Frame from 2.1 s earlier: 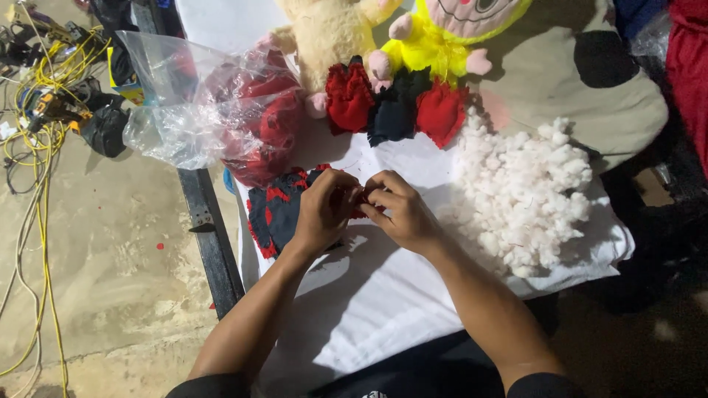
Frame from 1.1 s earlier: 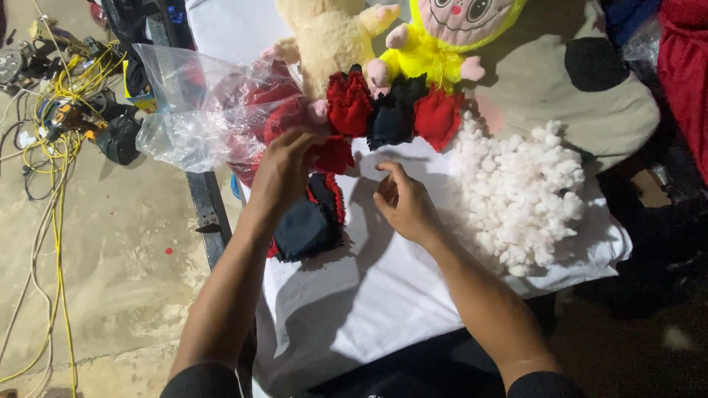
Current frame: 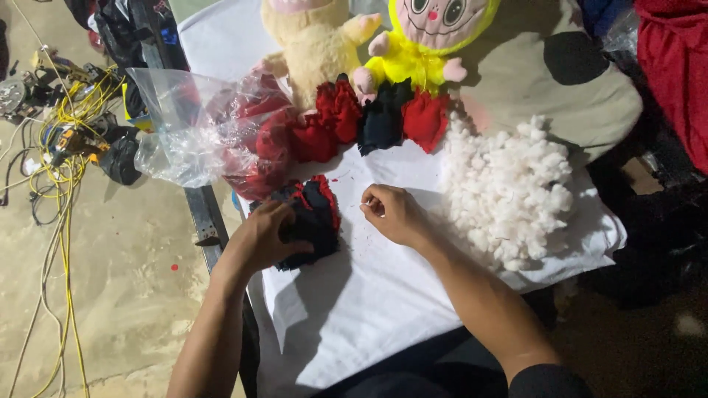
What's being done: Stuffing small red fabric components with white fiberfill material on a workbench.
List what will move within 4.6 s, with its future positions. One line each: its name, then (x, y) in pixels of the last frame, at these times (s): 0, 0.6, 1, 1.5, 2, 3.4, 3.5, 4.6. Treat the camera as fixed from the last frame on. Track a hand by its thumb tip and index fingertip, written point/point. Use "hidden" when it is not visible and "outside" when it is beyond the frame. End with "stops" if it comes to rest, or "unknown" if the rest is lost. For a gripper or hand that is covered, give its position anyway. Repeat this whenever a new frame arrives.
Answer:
small black fabric pouch: (299, 227) (293, 225) (284, 220) (363, 166) (363, 173) (349, 176) stops
left hand: (308, 250)/(289, 228) (296, 251)/(298, 245) (278, 246)/(278, 241) (361, 189)/(355, 188) (363, 197)/(356, 195) (341, 192)/(343, 183) (336, 192)/(339, 180) (346, 193)/(345, 183)
right hand: (365, 209)/(365, 205) (365, 209)/(369, 211) (368, 208)/(375, 214) (372, 191)/(377, 186) (361, 189)/(366, 191) (359, 186)/(373, 183) (362, 184)/(375, 181) (460, 140)/(464, 133)

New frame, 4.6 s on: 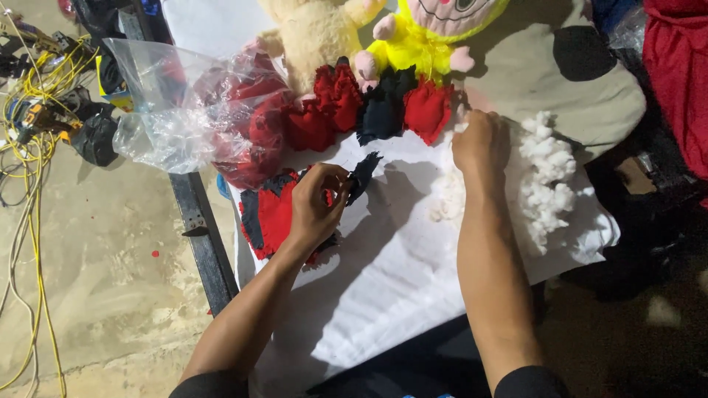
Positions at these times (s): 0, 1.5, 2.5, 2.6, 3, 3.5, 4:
small black fabric pouch: (362, 176) (363, 178) (351, 173) (346, 170) (356, 179) (357, 175) (366, 175)
small tuft of white fiberfill: hidden hidden (377, 194) (380, 197) (368, 193) (353, 189) (378, 192)
handful of white fiberfill: (461, 119) (414, 180) (426, 168) stops
left hand: (346, 186)/(347, 175) (347, 188)/(348, 180) (341, 179)/(340, 169) (335, 178)/(334, 168) (340, 178)/(340, 167) (352, 185)/(343, 172) (366, 197)/(368, 189)
right hand: (463, 134)/(467, 126) (419, 170)/(415, 149) (383, 195)/(374, 189) (379, 201)/(371, 195) (374, 212)/(367, 205) (356, 191)/(358, 187) (370, 188)/(383, 183)

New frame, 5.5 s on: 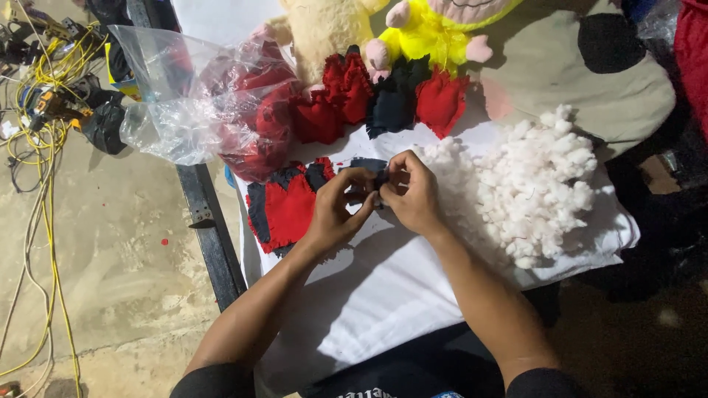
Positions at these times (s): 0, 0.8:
left hand: (377, 197)/(374, 177) (365, 183)/(358, 169)
right hand: (386, 185)/(391, 173) (372, 203)/(375, 201)

